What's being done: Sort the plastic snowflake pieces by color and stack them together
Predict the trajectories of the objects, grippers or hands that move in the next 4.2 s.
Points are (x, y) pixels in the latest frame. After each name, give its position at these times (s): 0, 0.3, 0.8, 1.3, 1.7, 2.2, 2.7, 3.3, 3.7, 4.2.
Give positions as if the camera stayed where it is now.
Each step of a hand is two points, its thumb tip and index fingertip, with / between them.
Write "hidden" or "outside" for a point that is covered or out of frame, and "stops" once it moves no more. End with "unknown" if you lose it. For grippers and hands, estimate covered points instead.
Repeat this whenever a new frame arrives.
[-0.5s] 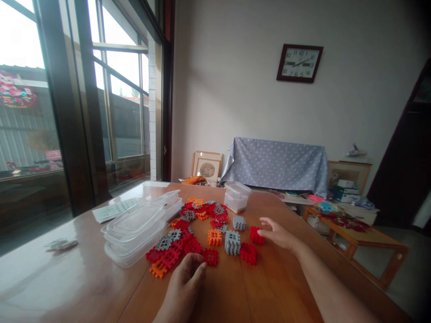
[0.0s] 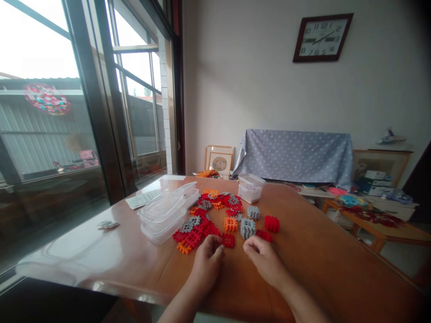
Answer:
red snowflake piece: (228, 240) (228, 240) (228, 240) (232, 249) (227, 243) (232, 249) (234, 250) (247, 245) (272, 230) (263, 234)
left hand: (224, 246)/(223, 245) (224, 255)/(228, 243) (228, 259)/(230, 258) (230, 258)/(228, 260) (224, 241)/(223, 253) (225, 242)/(225, 257) (230, 250)/(226, 257) (233, 250)/(230, 258) (231, 249)/(229, 256) (230, 248)/(229, 255)
right hand: (246, 246)/(247, 254) (239, 259)/(237, 263) (239, 258)/(238, 263) (241, 257)/(239, 263) (243, 258)/(239, 245) (237, 263)/(238, 238) (244, 261)/(238, 239) (251, 258)/(250, 237) (275, 238)/(271, 223) (268, 243)/(264, 224)

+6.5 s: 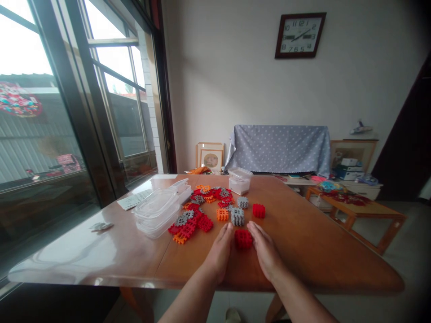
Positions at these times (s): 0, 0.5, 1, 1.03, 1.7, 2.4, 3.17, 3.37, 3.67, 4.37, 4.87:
stack of red snowflake pieces: (243, 239) (244, 239) (242, 239) (243, 239) (243, 238) (243, 238) (243, 237) (243, 237) (247, 235) (258, 220) (257, 222)
left hand: (232, 227)/(234, 223) (239, 254)/(235, 223) (236, 248)/(235, 224) (236, 248)/(235, 224) (239, 250)/(239, 232) (238, 251)/(238, 229) (233, 225)/(234, 231) (232, 222)/(236, 231) (235, 219)/(242, 230) (250, 205)/(255, 214) (253, 208)/(259, 214)
right hand: (252, 229)/(249, 220) (251, 250)/(244, 223) (250, 247)/(242, 225) (250, 247)/(242, 225) (249, 250)/(241, 229) (249, 249)/(241, 228) (257, 233)/(255, 226) (258, 233)/(254, 229) (259, 232)/(255, 228) (267, 214)/(259, 212) (270, 215)/(266, 213)

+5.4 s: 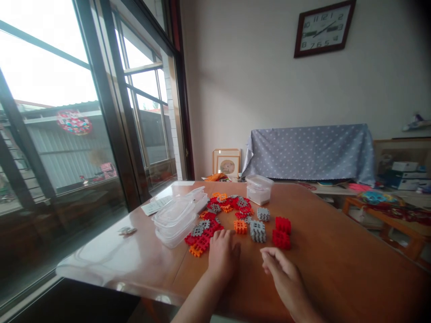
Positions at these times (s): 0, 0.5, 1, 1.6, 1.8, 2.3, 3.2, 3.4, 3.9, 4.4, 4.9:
red snowflake piece: (224, 234) (225, 236) (236, 234) (252, 245) (252, 245) (253, 245) (279, 232) stops
left hand: (238, 245)/(238, 236) (227, 244)/(227, 240) (238, 238)/(238, 235) (248, 248)/(249, 247) (249, 249)/(249, 247) (250, 249)/(249, 249) (251, 249)/(248, 243) stops
right hand: (267, 254)/(263, 255) (259, 256)/(256, 263) (258, 253)/(257, 251) (262, 257)/(264, 243) (263, 258)/(264, 253) (264, 256)/(263, 255) (290, 238)/(288, 239) (290, 236)/(290, 239) (290, 241)/(289, 242) (290, 241)/(288, 242) (282, 237)/(281, 226)

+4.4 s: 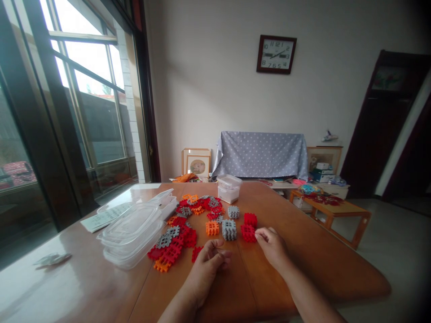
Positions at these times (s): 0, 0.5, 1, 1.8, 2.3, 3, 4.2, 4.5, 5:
red snowflake piece: (197, 254) (197, 254) (197, 254) (199, 255) (201, 256) (215, 244) (221, 246) (222, 247) (229, 244)
left hand: (226, 253)/(222, 246) (228, 253)/(224, 247) (228, 253)/(224, 247) (220, 246)/(216, 242) (200, 252)/(199, 246) (208, 240)/(210, 250) (217, 250)/(213, 250) stops
right hand: (258, 235)/(256, 237) (251, 233)/(250, 223) (246, 234)/(245, 224) (231, 250)/(232, 259) (228, 254)/(232, 264) (229, 253)/(226, 254) (228, 259)/(231, 238) (230, 258)/(231, 238) (235, 254)/(237, 237)

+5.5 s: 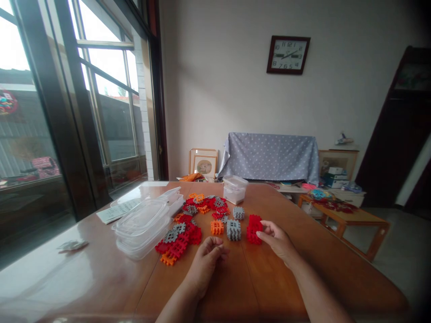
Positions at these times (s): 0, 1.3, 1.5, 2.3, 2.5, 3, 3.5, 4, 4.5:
gray snowflake piece: (172, 236) (172, 236) (172, 236) (172, 236) (172, 236) (175, 231) (195, 235) (218, 239) (225, 248)
left hand: (225, 246)/(221, 245) (227, 247)/(222, 246) (227, 247)/(222, 246) (208, 247)/(207, 244) (194, 250)/(192, 239) (189, 243)/(189, 237) (187, 229)/(189, 228) (216, 242)/(216, 232) (222, 248)/(223, 243)
right hand: (260, 232)/(261, 224) (258, 237)/(257, 223) (259, 236)/(259, 223) (237, 255)/(241, 264) (236, 255)/(241, 263) (236, 255)/(241, 264) (237, 254)/(241, 262) (236, 255)/(236, 241) (233, 260)/(234, 237)

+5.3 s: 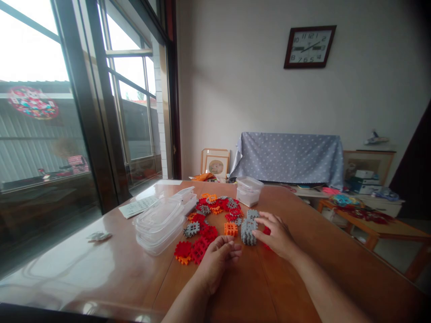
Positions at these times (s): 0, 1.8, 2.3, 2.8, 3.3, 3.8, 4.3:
left hand: (234, 243)/(232, 242) (239, 221)/(251, 224) (239, 222)/(251, 223) (219, 229)/(219, 224) (195, 235)/(198, 228) stops

